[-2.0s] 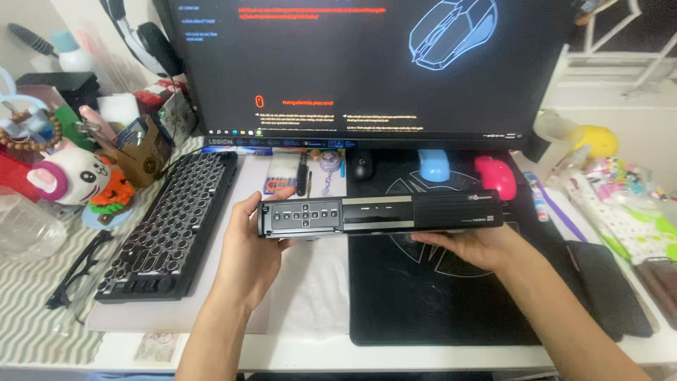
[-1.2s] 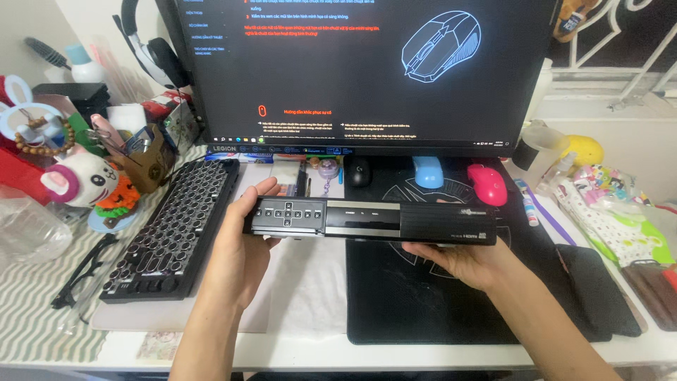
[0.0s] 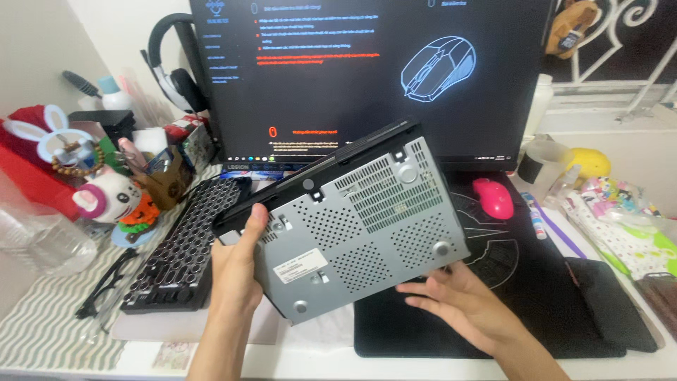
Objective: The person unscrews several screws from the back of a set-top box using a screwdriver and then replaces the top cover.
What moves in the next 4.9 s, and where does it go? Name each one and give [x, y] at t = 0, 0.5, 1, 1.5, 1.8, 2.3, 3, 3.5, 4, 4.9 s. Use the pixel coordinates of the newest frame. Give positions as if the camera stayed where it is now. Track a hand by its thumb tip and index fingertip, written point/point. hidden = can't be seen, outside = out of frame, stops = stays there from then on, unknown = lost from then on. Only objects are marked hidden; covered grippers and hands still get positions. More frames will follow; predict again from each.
black and silver set-top box: [344, 222] [380, 209] [396, 219] [407, 252] [391, 256] [391, 261] [377, 291] [341, 273] [334, 273] [332, 278]
left hand: [259, 211]/[254, 200] [234, 232]/[300, 233] [301, 256]/[243, 174] [331, 263]/[310, 226] [304, 267]/[282, 243] [305, 271]/[286, 256] [284, 296]/[278, 280] [247, 289]/[244, 276] [252, 289]/[234, 275] [267, 310]/[244, 265]
right hand: [430, 286]/[421, 252] [446, 217]/[429, 194] [396, 197]/[396, 158] [424, 303]/[403, 219] [527, 226]/[494, 218] [506, 247]/[485, 231] [510, 251]/[477, 258] [372, 209]/[365, 209] [319, 208]/[306, 211] [323, 199]/[323, 201]

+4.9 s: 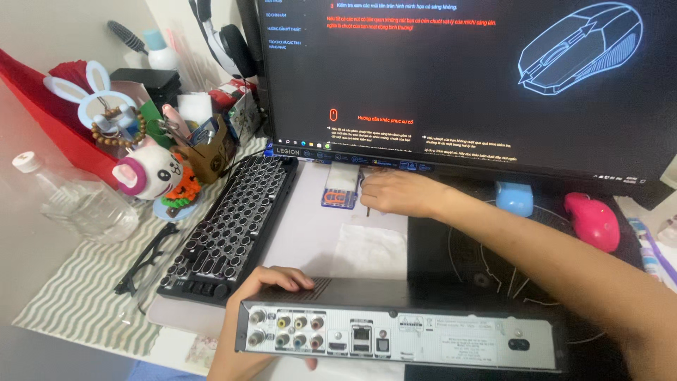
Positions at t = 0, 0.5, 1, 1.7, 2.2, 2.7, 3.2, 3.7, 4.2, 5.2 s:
black and silver set-top box: [400, 326] [389, 287] [386, 280] [387, 279] [389, 279] [389, 279] [392, 278] [403, 269] [394, 266] [404, 268]
black-handled screwdriver: [362, 180] [472, 162] [403, 192] [404, 190] [393, 182] [392, 187] [398, 192] [388, 183] [394, 166] [383, 163]
small black screw: [392, 314] [392, 314] [392, 314] [392, 314] [387, 240] [386, 239] [391, 235] [389, 229] [388, 227] [386, 223]
left hand: [318, 357]/[293, 289] [315, 307]/[273, 245] [320, 279]/[286, 228] [322, 278]/[287, 228] [323, 276]/[287, 226] [323, 279]/[286, 235] [327, 275]/[297, 225] [407, 275]/[353, 247] [397, 223]/[395, 228] [408, 204]/[369, 207]
right hand: [379, 198]/[380, 202] [486, 147]/[461, 111] [411, 167]/[382, 132] [409, 163]/[381, 128] [348, 169]/[424, 164] [372, 177]/[394, 174] [369, 200]/[425, 199] [378, 197]/[405, 185] [395, 186]/[401, 181] [380, 204]/[374, 176]

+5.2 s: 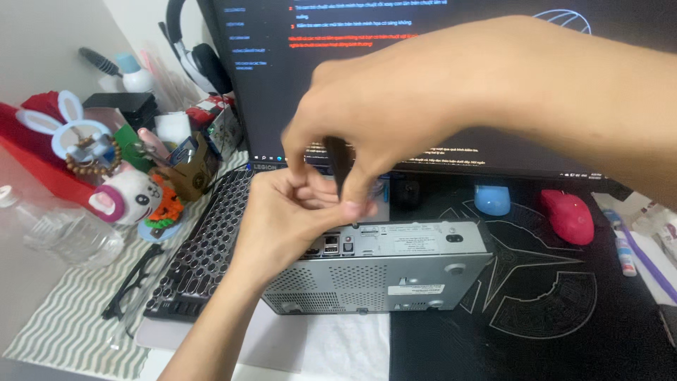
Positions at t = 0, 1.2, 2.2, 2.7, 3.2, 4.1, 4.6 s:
black and silver set-top box: [370, 267] [358, 286] [358, 276] [360, 278] [365, 285] [379, 301] [360, 292]
black-handled screwdriver: [340, 169] [351, 178] [359, 175] [378, 172] [528, 309] [544, 321] [447, 162]
small black screw: [355, 224] hidden hidden hidden hidden hidden [349, 247]
left hand: [371, 206]/[334, 211] [346, 230]/[341, 233] [349, 230]/[351, 230] [354, 229]/[350, 229] [341, 267]/[340, 268] [361, 342]/[342, 278] [347, 299]/[336, 239]
right hand: [338, 209]/[333, 182] [351, 186]/[319, 163] [362, 200]/[324, 170] [387, 183]/[387, 152] [476, 362]/[487, 245] [472, 330]/[470, 259] [435, 191]/[422, 169]

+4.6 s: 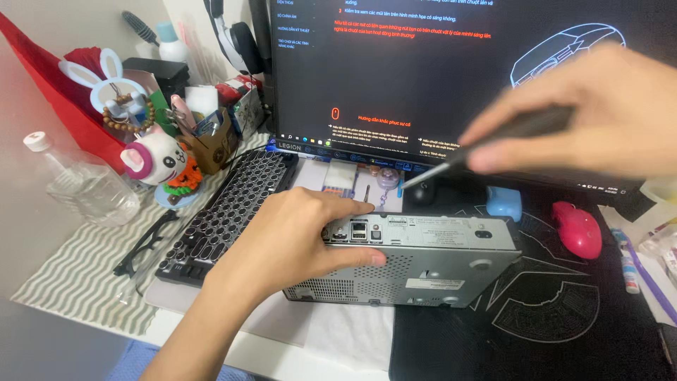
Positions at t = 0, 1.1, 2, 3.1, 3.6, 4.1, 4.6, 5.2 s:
black-handled screwdriver: [492, 143] [396, 150] [387, 153] [379, 154] [382, 150] [364, 155] [425, 115] [536, 320]
left hand: [381, 263]/[369, 210] [381, 247]/[376, 203] [383, 250]/[373, 204] [389, 250]/[380, 205] [387, 250]/[378, 205] [381, 214]/[383, 216] [391, 212]/[380, 222] [387, 201]/[366, 206]
right hand: [477, 169]/[464, 149] [383, 165]/[400, 160] [394, 172]/[383, 165] [397, 170]/[368, 164] [393, 169]/[382, 162] [401, 175]/[374, 166] [450, 131]/[478, 118] [536, 320]/[535, 306]

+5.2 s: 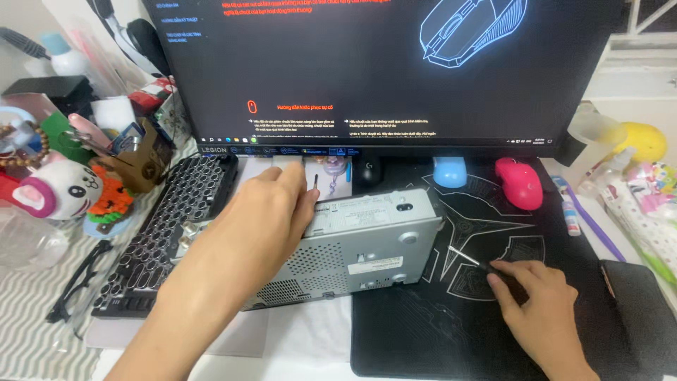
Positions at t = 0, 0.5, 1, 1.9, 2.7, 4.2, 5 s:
black and silver set-top box: [323, 252] [328, 258] [322, 259] [340, 332] [355, 291] stops
blue screwdriver set case with clear lid: [278, 175] [278, 175] [278, 175] [278, 175] [278, 175] [277, 186] [416, 194]
left hand: [313, 194]/[292, 204] [335, 198]/[287, 227] [313, 215]/[283, 224] [224, 375]/[226, 325] [253, 230]/[247, 216] [275, 225]/[260, 183] [413, 224]/[395, 185]
right hand: [489, 279]/[488, 266] [415, 258]/[427, 194] [414, 252]/[421, 204] [467, 351]/[459, 329] [460, 338]/[444, 291] [357, 196]/[357, 199] [486, 228]/[483, 224]

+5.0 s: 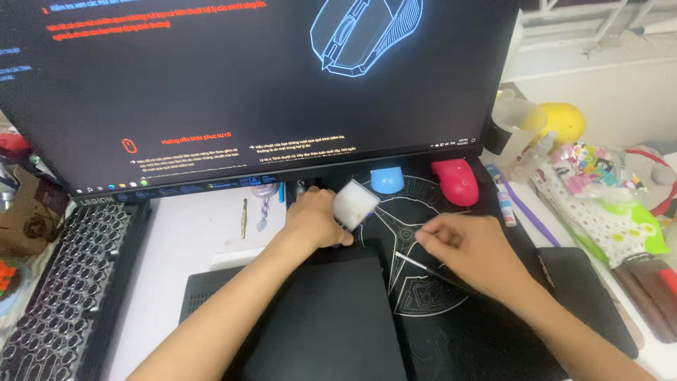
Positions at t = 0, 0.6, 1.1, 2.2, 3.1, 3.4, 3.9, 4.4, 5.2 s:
black and silver set-top box: [301, 326] [301, 326] [301, 326] [301, 326] [301, 326] [300, 323] [296, 329] [267, 287] [138, 361]
black-handled screwdriver: [442, 275] [442, 275] [442, 275] [442, 275] [470, 337] [440, 355] [469, 340] [460, 203] [209, 188]
blue screwdriver set case with clear lid: [351, 208] [351, 194] [364, 209] [354, 214] stops
left hand: [350, 245]/[328, 202] [390, 215]/[371, 210] [349, 215]/[354, 200] [136, 340]/[154, 307] outside/[173, 364] outside outside outside/[111, 339] outside
right hand: [422, 242]/[420, 237] [394, 199]/[386, 202] [413, 174]/[409, 176] [433, 255]/[423, 253] [471, 377]/[462, 345] outside/[415, 374] [462, 372]/[428, 327] [451, 240]/[422, 217] [159, 223]/[164, 197]

